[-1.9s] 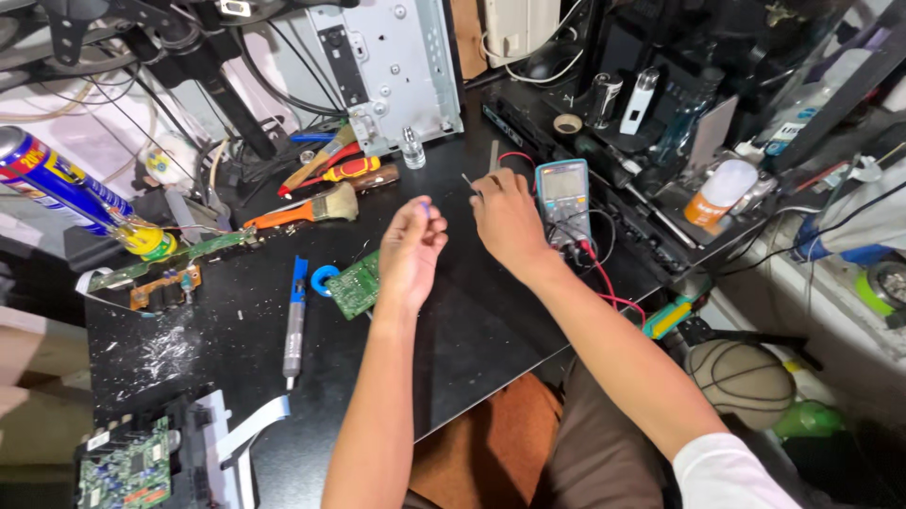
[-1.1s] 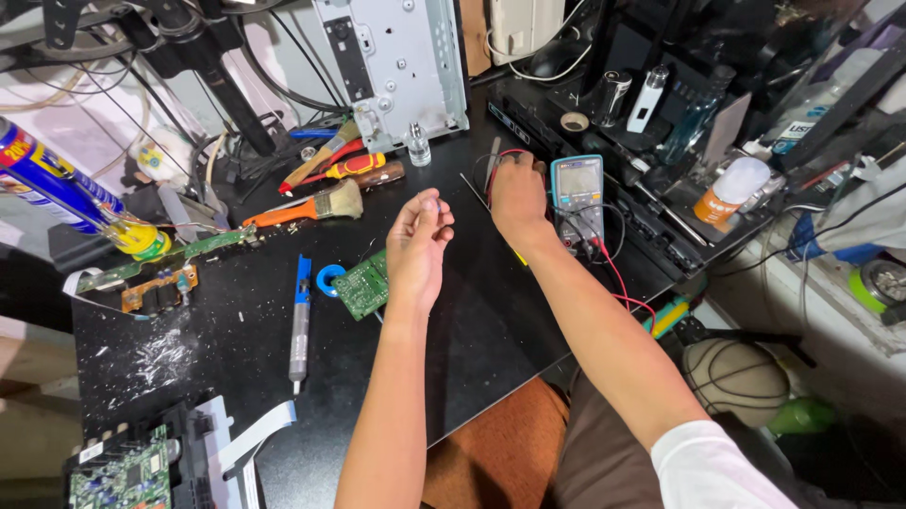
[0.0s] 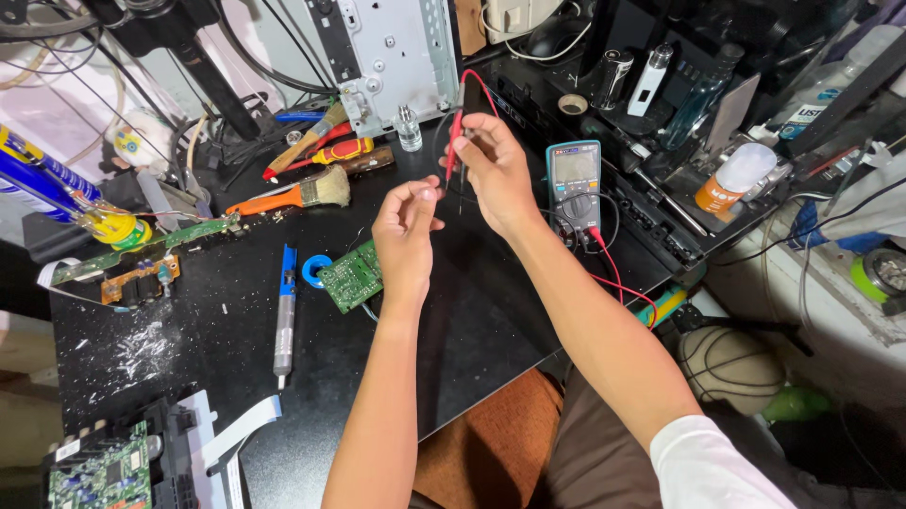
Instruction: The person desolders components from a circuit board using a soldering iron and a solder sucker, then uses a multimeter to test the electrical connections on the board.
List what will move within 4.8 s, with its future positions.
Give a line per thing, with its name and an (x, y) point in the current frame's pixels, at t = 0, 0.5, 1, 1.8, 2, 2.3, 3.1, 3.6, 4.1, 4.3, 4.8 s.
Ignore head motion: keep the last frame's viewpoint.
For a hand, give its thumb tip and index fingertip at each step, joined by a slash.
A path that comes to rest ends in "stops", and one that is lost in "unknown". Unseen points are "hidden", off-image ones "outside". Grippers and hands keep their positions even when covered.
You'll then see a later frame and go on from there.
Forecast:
small blue capacitor: (429, 188) (437, 195) (429, 194) (431, 200) (432, 207) (427, 210) hidden hidden hidden hidden hidden
red multimeter probe: (454, 139) (446, 155) (450, 158) (446, 165) (441, 170) (437, 168) (430, 164) (427, 165) (431, 162) (431, 159) (422, 157)
black multimeter probe: (466, 141) (453, 157) (458, 162) (451, 175) (453, 173) (460, 189) (456, 175) stops
left hand: (430, 191)/(430, 186) (435, 195)/(433, 195) (428, 192)/(427, 194) (443, 199)/(435, 201) (440, 198)/(426, 203) (437, 203)/(426, 209) (428, 198)/(422, 206) (420, 198)/(414, 204) (417, 196)/(413, 199) (417, 195)/(414, 197) (407, 193)/(404, 193)
right hand: (458, 142)/(462, 124) (454, 159)/(454, 138) (459, 155)/(453, 125) (454, 171)/(449, 148) (448, 171)/(440, 149) (472, 143)/(484, 140) (555, 128)/(569, 104) (597, 187)/(603, 125) (593, 191)/(595, 135) stops

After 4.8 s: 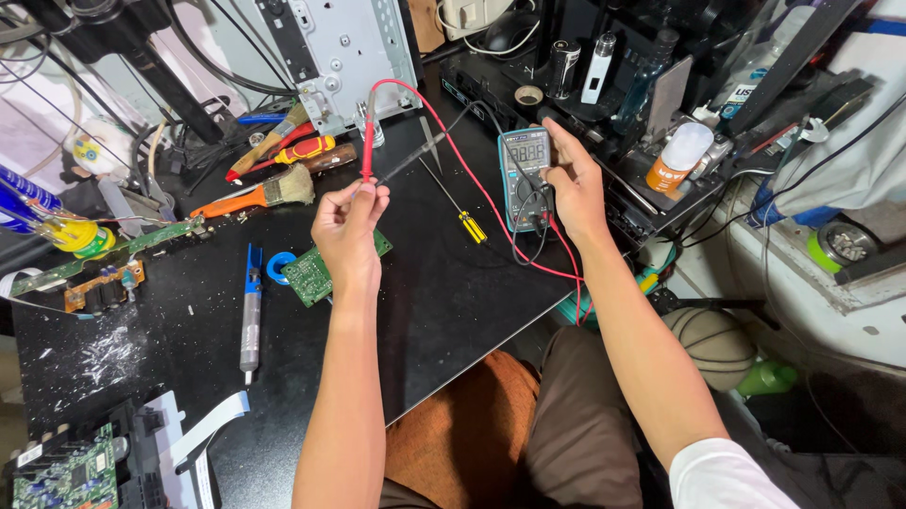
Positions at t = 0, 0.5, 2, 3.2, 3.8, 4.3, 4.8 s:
red multimeter probe: (368, 146) (362, 144) (353, 147) (331, 184) stops
black multimeter probe: (408, 161) (400, 159) (391, 168) (352, 202) (351, 205) stops
left hand: (366, 186)/(363, 186) (358, 186)/(355, 189) (343, 187)/(345, 184) (302, 213)/(305, 206) (288, 221)/(290, 208) (281, 225)/(285, 202) (292, 224)/(301, 208)
right hand: (546, 174)/(545, 120) (545, 175)/(544, 121) (373, 194)/(368, 195) (334, 189)/(319, 180) stops

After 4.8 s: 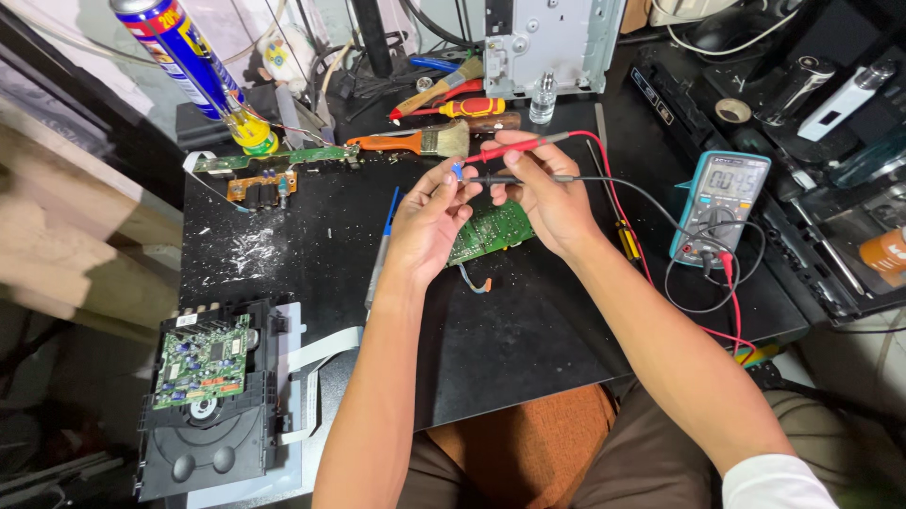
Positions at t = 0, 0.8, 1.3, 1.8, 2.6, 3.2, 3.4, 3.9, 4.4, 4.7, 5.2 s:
left hand: (449, 177)/(460, 162) (448, 175)/(461, 168) (448, 174)/(461, 167) (450, 176)/(461, 163) (459, 176)/(463, 150) (463, 179)/(462, 153) (466, 179)/(464, 153) (472, 178)/(466, 152) stops

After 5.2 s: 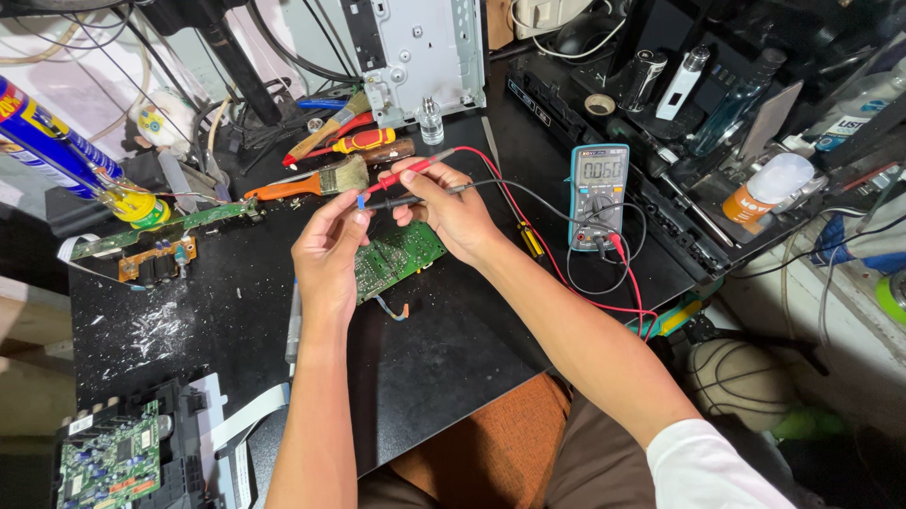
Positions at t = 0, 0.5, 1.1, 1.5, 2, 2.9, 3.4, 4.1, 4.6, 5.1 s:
small blue capacitor: (360, 201) (359, 201) (358, 202) (360, 202) (361, 202) (363, 203) (344, 205) (355, 213) (372, 215) (409, 202)
red multimeter probe: (403, 174) (404, 174) (403, 175) (404, 174) (405, 176) (408, 176) (458, 170) (459, 190) hidden hidden
black multimeter probe: (411, 198) (411, 198) (410, 200) (412, 199) (412, 200) (416, 196) (460, 179) (458, 203) (442, 216) (421, 231)
left hand: (365, 215)/(356, 193) (364, 215)/(356, 194) (364, 215)/(356, 194) (364, 215)/(357, 194) (364, 215)/(359, 195) (365, 214)/(358, 194) (350, 215)/(344, 196) (355, 220)/(348, 206) (371, 225)/(357, 202) (417, 265)/(385, 214)
right hand: (409, 175)/(396, 171) (408, 177)/(394, 173) (408, 178)/(394, 174) (409, 178)/(394, 174) (409, 179)/(394, 174) (417, 173)/(401, 170) (466, 147)/(463, 153) (452, 170)/(492, 173) (417, 189)/(420, 192) (412, 189)/(409, 179)

